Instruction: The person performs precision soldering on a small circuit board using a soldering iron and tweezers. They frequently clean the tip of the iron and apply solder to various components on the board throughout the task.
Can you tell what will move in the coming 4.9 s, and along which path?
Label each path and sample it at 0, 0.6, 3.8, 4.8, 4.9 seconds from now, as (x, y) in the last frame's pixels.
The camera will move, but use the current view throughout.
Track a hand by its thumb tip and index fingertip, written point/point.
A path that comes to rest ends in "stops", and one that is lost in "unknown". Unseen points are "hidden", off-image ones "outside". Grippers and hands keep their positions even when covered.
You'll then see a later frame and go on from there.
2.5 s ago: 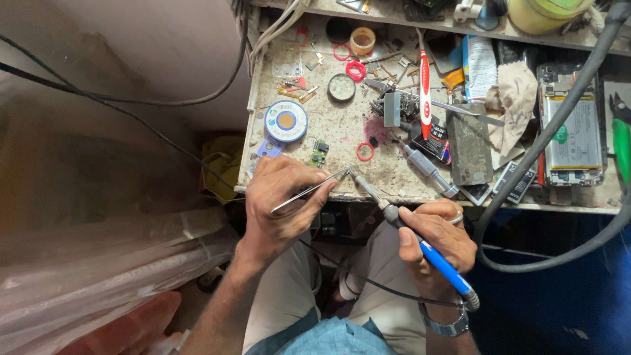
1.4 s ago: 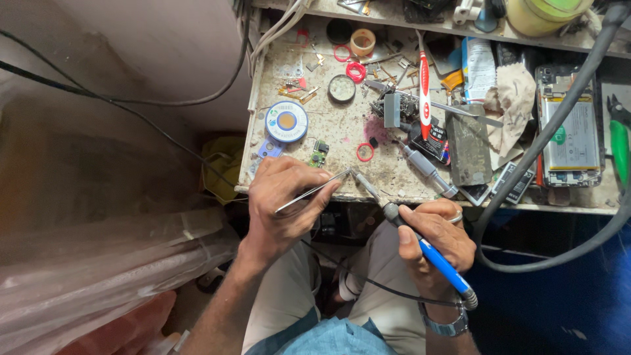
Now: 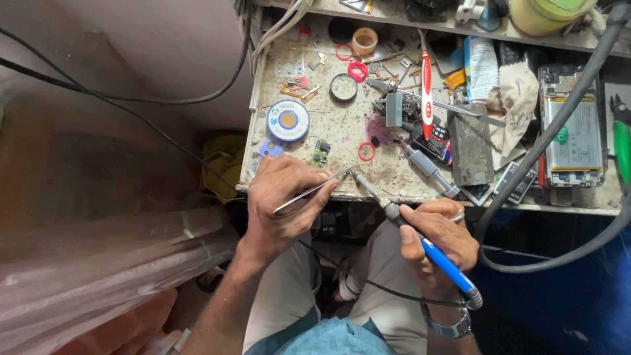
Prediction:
blue-handled soldering iron: (409, 229) (411, 229) (396, 168) (417, 205) (417, 205)
metal tweezers: (309, 191) (311, 190) (259, 156) (317, 67) (318, 67)
left hand: (335, 184)/(325, 180) (335, 184)/(326, 180) (292, 155)/(287, 149) (340, 68)/(332, 60) (341, 69)/(332, 60)
right hand: (402, 227)/(405, 208) (404, 225)/(406, 207) (387, 184)/(394, 163) (411, 204)/(416, 182) (411, 206)/(416, 183)

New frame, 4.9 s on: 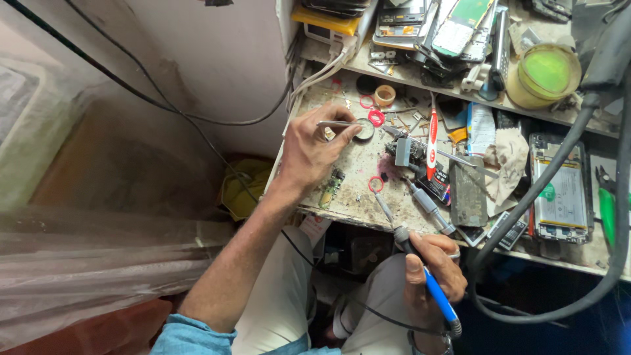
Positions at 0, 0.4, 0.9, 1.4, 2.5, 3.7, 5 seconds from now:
metal tweezers: (340, 124) (343, 126) (324, 159) (344, 128) (317, 206) (324, 212) (323, 212)
left hand: (359, 128)/(353, 120) (361, 128)/(353, 124) (350, 161)/(345, 153) (365, 130)/(355, 125) (340, 207)/(336, 197) (350, 216)/(345, 203) (347, 214)/(344, 204)
right hand: (407, 255)/(414, 234) (408, 254)/(414, 235) (408, 255)/(415, 236) (407, 257)/(414, 238) (409, 261)/(413, 243) (404, 261)/(407, 246) (406, 262)/(408, 246)

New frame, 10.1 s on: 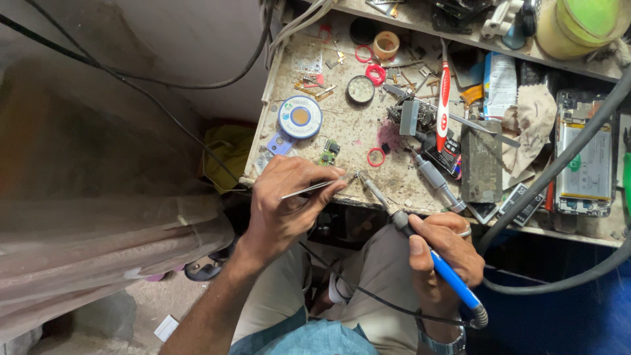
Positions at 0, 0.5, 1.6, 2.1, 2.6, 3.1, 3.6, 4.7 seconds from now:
blue-handled soldering iron: (415, 238) (414, 238) (414, 238) (420, 239) (418, 267) (429, 266) (435, 253) (424, 237)
right hand: (410, 236)/(416, 219) (410, 237)/(415, 220) (409, 236)/(414, 219) (415, 237)/(419, 219) (403, 271)/(418, 251) (416, 270)/(434, 251) (422, 246)/(435, 231) (414, 230)/(423, 216)

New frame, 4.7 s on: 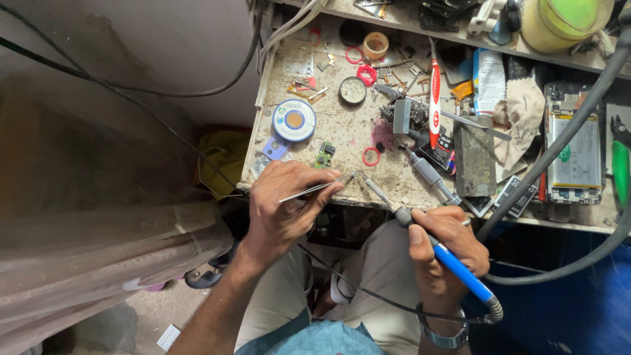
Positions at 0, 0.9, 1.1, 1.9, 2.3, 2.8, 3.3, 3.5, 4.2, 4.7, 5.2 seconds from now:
metal tweezers: (313, 189) (316, 95) (324, 81) (326, 83) (320, 86) (310, 187) stops
left hand: (341, 188)/(332, 177) (347, 97)/(339, 91) (353, 89)/(343, 84) (356, 92)/(342, 85) (352, 89)/(348, 87) (340, 182)/(335, 173) stops

